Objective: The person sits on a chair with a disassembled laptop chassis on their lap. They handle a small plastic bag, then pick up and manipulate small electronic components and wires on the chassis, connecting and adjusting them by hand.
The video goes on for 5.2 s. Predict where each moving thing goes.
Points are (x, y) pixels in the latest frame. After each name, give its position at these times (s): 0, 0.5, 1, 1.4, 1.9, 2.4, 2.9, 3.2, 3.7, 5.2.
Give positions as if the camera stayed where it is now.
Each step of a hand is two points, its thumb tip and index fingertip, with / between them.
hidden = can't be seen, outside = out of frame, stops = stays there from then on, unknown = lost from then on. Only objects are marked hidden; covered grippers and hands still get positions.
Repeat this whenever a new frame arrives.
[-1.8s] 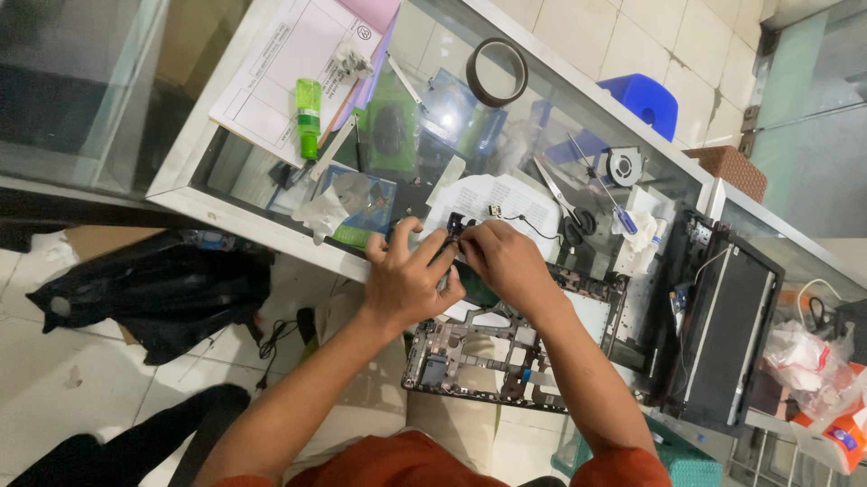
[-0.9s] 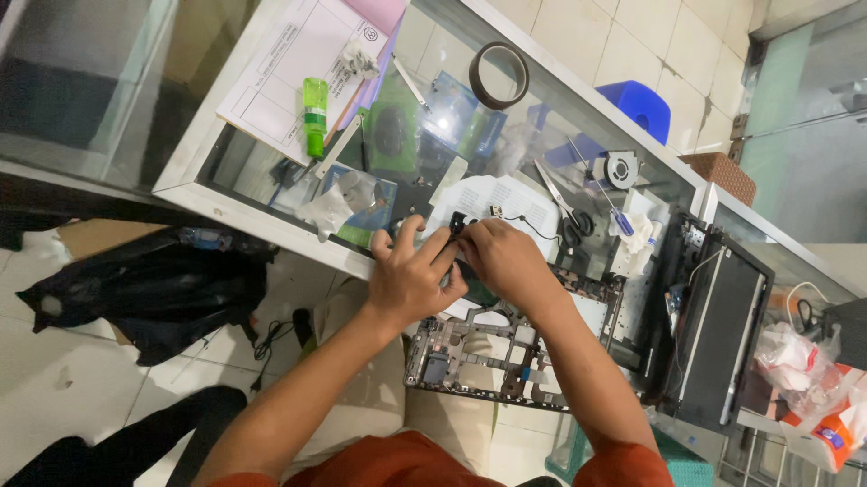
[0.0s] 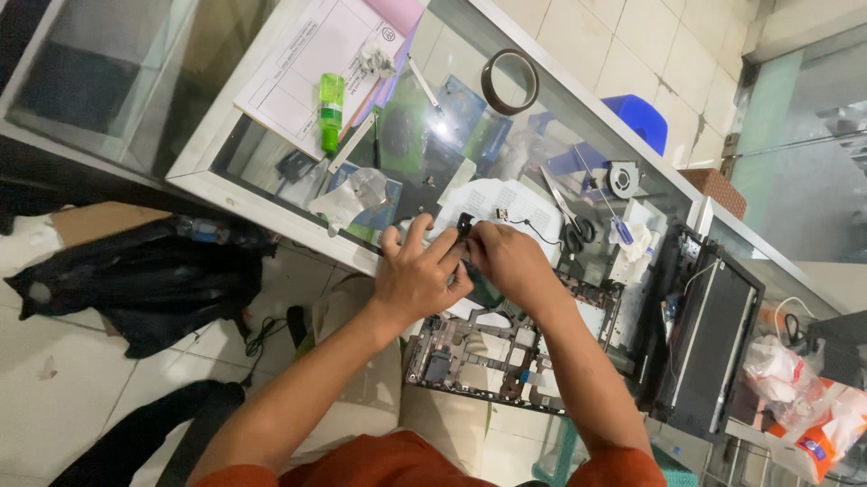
right hand: (475, 251)/(476, 238) (471, 251)/(467, 243) (473, 248)/(474, 241) (475, 245)/(476, 235) (474, 248)/(472, 240) (476, 263)/(468, 246) (474, 267)/(469, 244) (476, 262)/(470, 245) (487, 251)/(473, 241) (493, 251)/(476, 245)

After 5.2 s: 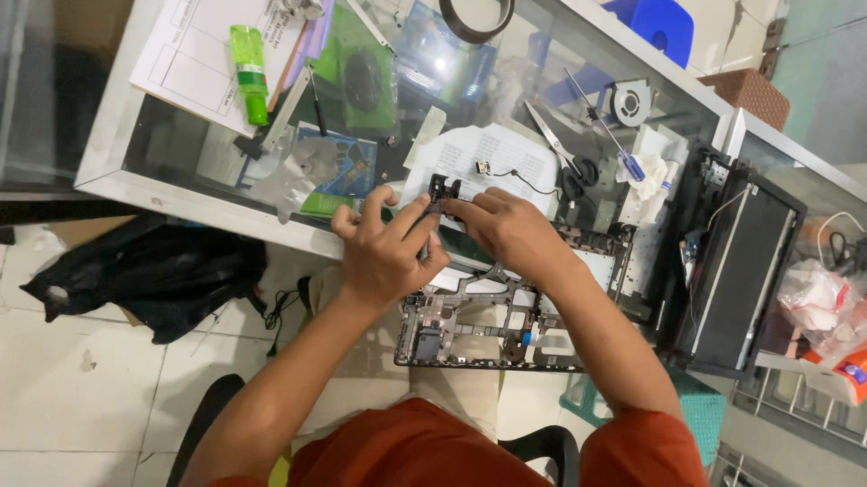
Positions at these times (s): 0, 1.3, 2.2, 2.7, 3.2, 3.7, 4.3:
black laptop chassis frame: (512, 283) (525, 307) (518, 292) (505, 257) (509, 231) (516, 227) (528, 258)
left hand: (427, 235)/(433, 223) (436, 248)/(450, 235) (421, 218)/(447, 205) (409, 169)/(427, 159) (393, 146)/(413, 130) (401, 154)/(411, 125) (392, 162)/(409, 126)
right hand: (468, 215)/(448, 210) (447, 243)/(449, 208) (454, 230)/(456, 219) (435, 183)/(439, 177) (435, 158)/(442, 158) (439, 149)/(430, 146) (452, 188)/(430, 184)

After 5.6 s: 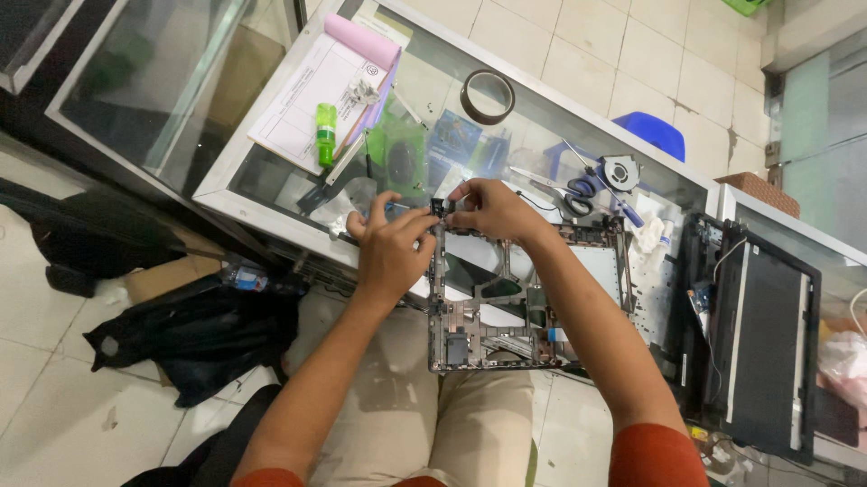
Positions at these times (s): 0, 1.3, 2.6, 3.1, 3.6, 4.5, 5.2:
black laptop chassis frame: (531, 289) (531, 290) (549, 282) stops
left hand: (417, 231)/(436, 223) (423, 232)/(437, 223) (429, 232)/(446, 224) (426, 236)/(446, 224) (434, 231)/(451, 226) stops
right hand: (450, 223)/(453, 205) (450, 225)/(449, 207) (604, 328)/(592, 334) stops

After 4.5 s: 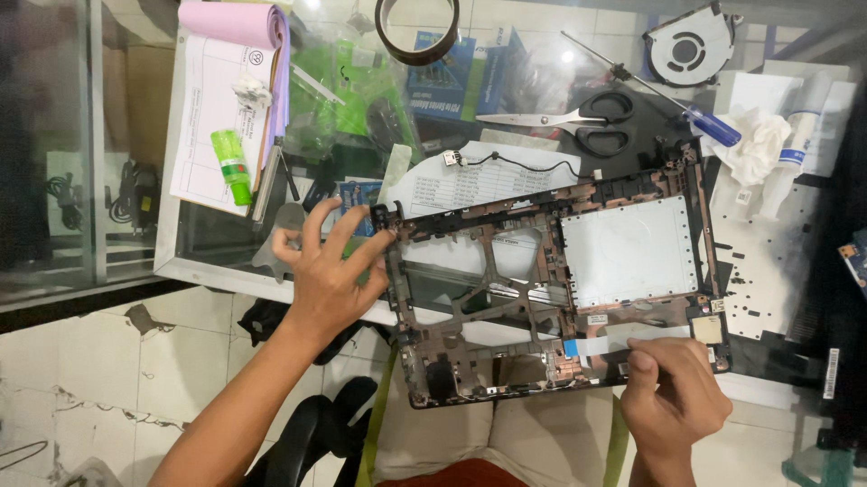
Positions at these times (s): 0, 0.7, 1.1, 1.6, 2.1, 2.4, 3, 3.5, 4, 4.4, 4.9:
black laptop chassis frame: (550, 287) (541, 289) (543, 289) (528, 301) (513, 302) (507, 303) (505, 303) (503, 305) (504, 304) (489, 309) (496, 312)
left hand: (368, 252)/(387, 240) (367, 253)/(377, 241) (365, 256)/(382, 242) (367, 262)/(365, 219) (367, 262)/(357, 221) (367, 264)/(355, 230) (364, 266)/(356, 237) stops
right hand: (643, 350)/(633, 352) (639, 345)/(626, 350) (639, 346)/(625, 350) (447, 261)/(456, 206) (405, 222)/(409, 199) (396, 228)/(411, 199) (399, 231)/(409, 202) (394, 231)/(409, 202) (395, 228)/(410, 200) (382, 238)/(377, 231) (390, 235)/(387, 228)

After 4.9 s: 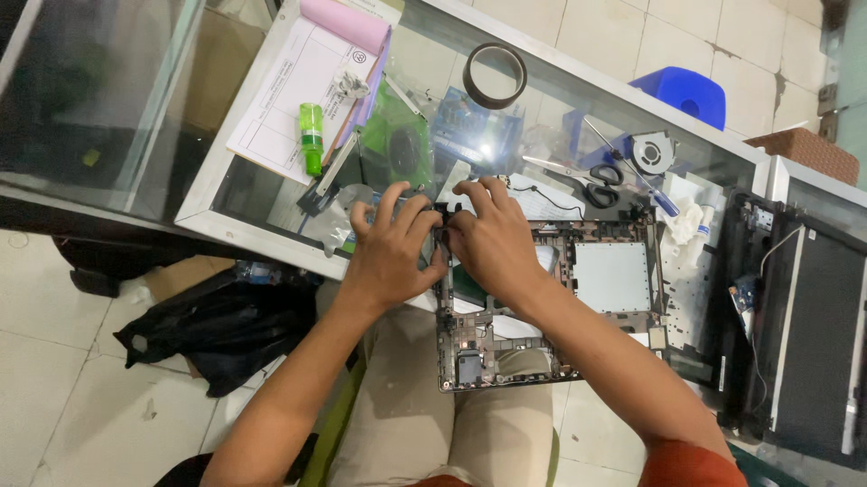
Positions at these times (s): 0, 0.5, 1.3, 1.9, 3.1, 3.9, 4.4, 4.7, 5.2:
left hand: (433, 250)/(435, 225) (444, 241)/(448, 225) (439, 219)/(434, 223) (430, 211)/(426, 209) (428, 211)/(426, 212) (429, 213)/(429, 214) (429, 214)/(430, 213) (439, 215)/(435, 213) (438, 217)/(434, 218)

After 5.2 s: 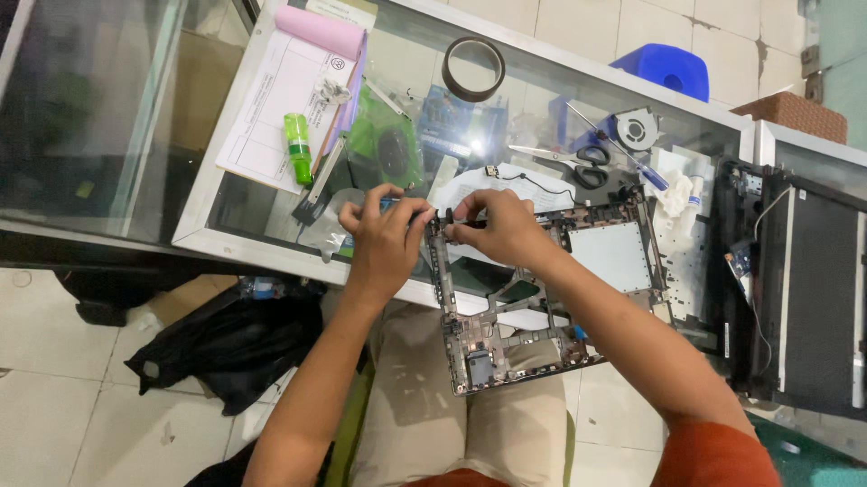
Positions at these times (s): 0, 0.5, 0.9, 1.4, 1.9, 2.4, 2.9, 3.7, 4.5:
right hand: (450, 232)/(459, 222) (446, 234)/(458, 221) (451, 234)/(460, 222) (451, 233)/(461, 221) (451, 233)/(461, 222) (449, 234)/(460, 221) (471, 222)/(466, 214) (467, 240)/(458, 237) (452, 242)/(451, 238)

